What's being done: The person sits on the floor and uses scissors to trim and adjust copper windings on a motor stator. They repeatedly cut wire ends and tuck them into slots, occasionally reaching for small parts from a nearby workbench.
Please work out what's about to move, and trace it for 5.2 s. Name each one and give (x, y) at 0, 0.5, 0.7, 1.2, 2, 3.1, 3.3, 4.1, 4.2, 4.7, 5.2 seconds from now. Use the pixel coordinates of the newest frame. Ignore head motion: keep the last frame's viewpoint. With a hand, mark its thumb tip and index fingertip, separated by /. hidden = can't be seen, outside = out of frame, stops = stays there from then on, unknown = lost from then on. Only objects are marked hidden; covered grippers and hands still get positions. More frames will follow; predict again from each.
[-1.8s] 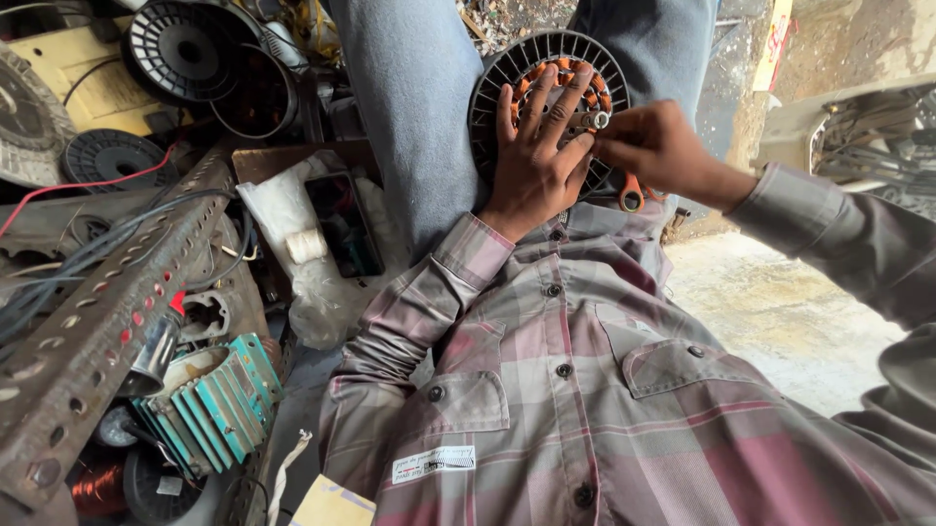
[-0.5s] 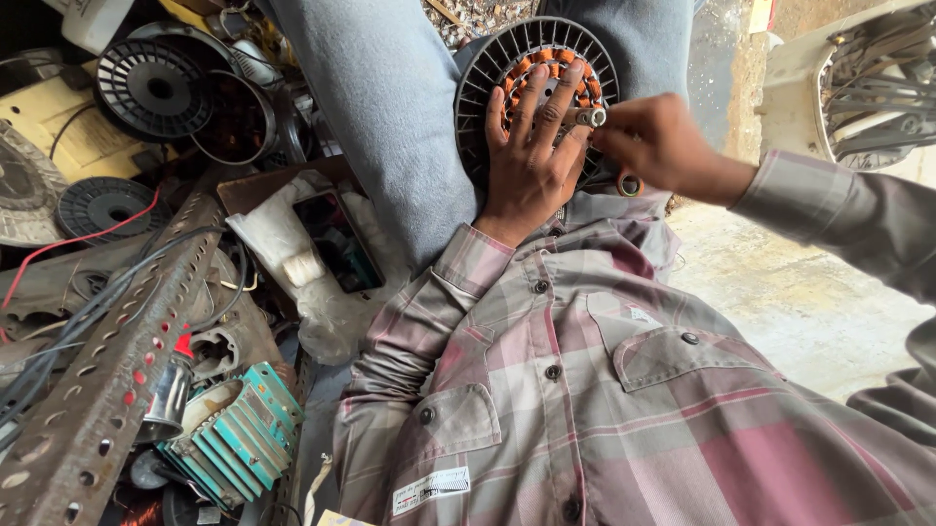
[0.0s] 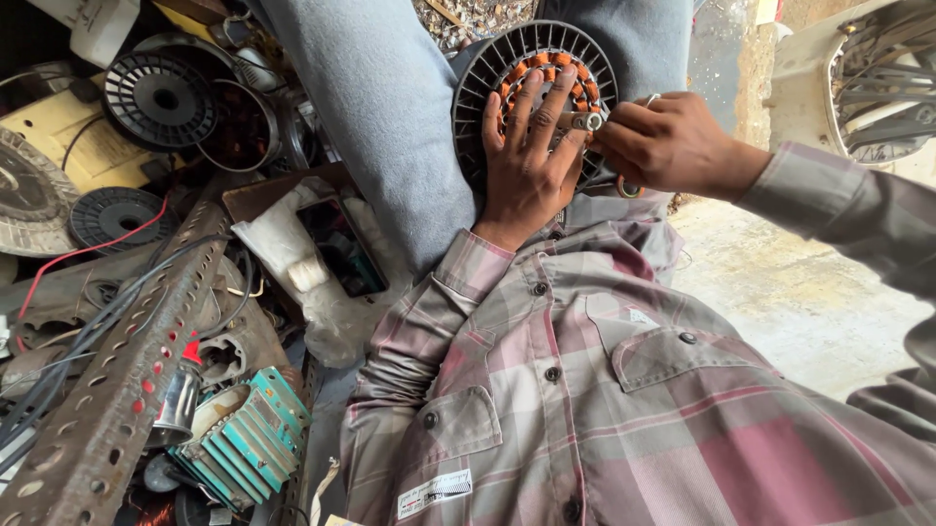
left hand: (585, 139)/(586, 123) (513, 163)/(523, 154) (484, 161)/(486, 141) (402, 150)/(384, 128) (385, 160)/(355, 123) (368, 162)/(338, 122) (367, 163)/(336, 121) (364, 159)/(333, 116) (364, 158)/(333, 115) (364, 151)/(334, 111) (361, 148)/(331, 106)
right hand: (592, 152)/(606, 139) (594, 154)/(601, 132) (597, 143)/(594, 145) (586, 136)/(583, 151) (573, 134)/(572, 158) (562, 136)/(562, 153) (568, 154)/(564, 146) (560, 146)/(560, 145) (553, 137)/(552, 151) (556, 144)/(560, 145) (565, 145)/(569, 138)

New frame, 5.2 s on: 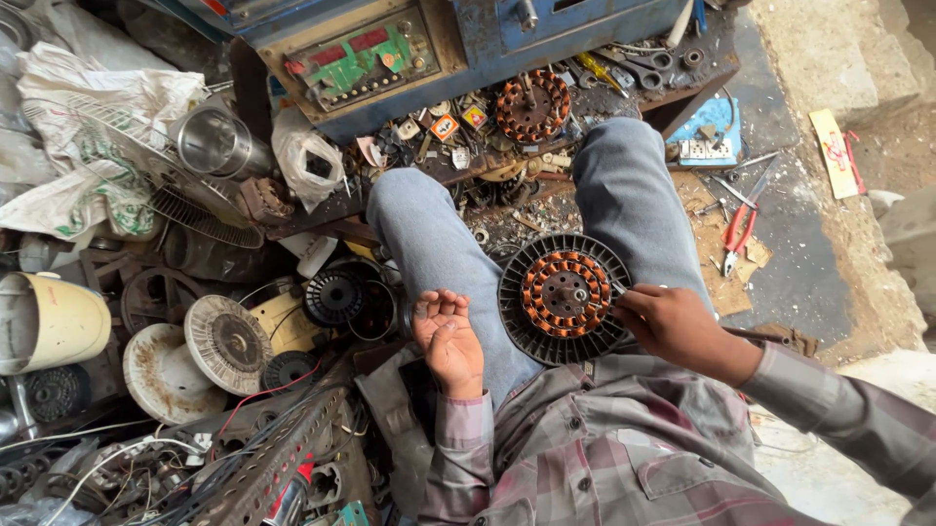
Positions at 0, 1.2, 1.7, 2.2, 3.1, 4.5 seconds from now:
orange-handled scissors: (650, 321) (650, 321) (650, 321) (650, 321) hidden (567, 352)
left hand: (452, 322)/(434, 295) (438, 328)/(426, 304) (447, 322)/(436, 299) (463, 315)/(451, 295) (547, 343)/(549, 342) (517, 320)/(521, 317)

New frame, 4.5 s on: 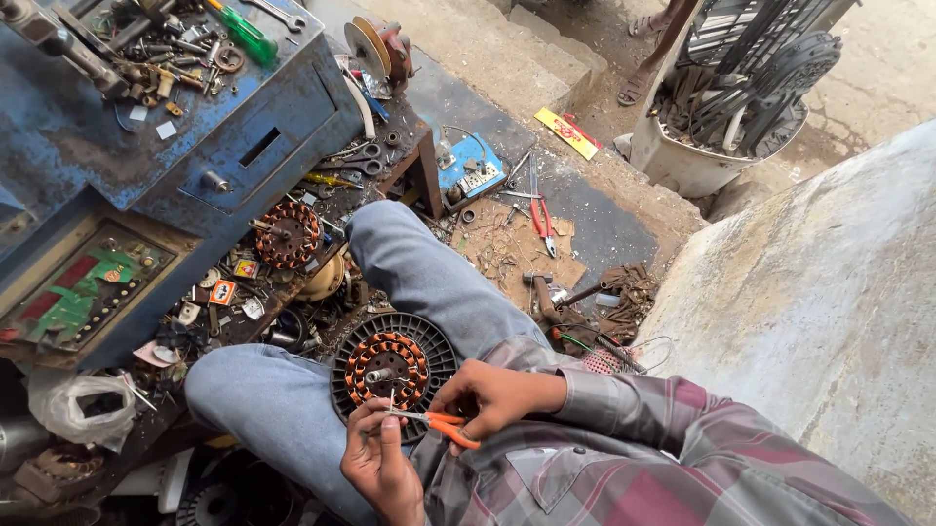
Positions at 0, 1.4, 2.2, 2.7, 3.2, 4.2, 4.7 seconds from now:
orange-handled scissors: (434, 421) (441, 422) (440, 423) (441, 421) (469, 368) (489, 422) (493, 418)
thin white insulation sleeve: (392, 403) (396, 411) (396, 410) (395, 409) (407, 409) (435, 409) (428, 418)
left hand: (390, 416)/(393, 412) (395, 425)/(390, 409) (395, 425)/(394, 413) (392, 427)/(394, 417) (392, 423)/(395, 414) (431, 424)/(435, 419) (435, 426)/(441, 429)
right hand: (458, 452)/(434, 427) (465, 439)/(440, 423) (465, 438)/(438, 419) (462, 438)/(438, 423) (484, 396)/(464, 370) (508, 450)/(482, 433) (519, 444)/(499, 435)

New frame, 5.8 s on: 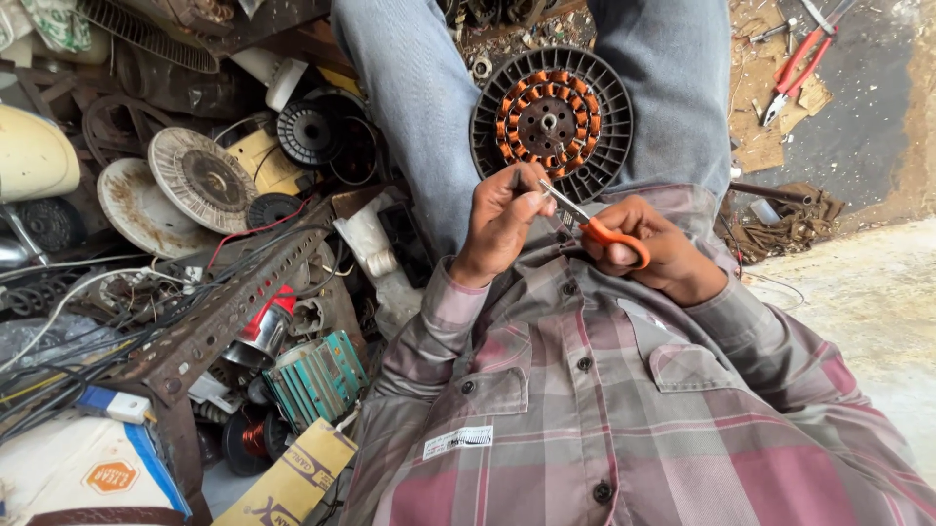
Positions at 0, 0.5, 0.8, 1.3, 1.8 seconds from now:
orange-handled scissors: (595, 228) (653, 153) (645, 159) (642, 133) (652, 138)
right hand: (623, 253)/(603, 258) (645, 167)/(662, 156) (650, 176)/(663, 167) (630, 183)/(627, 172) (612, 207)/(620, 189)

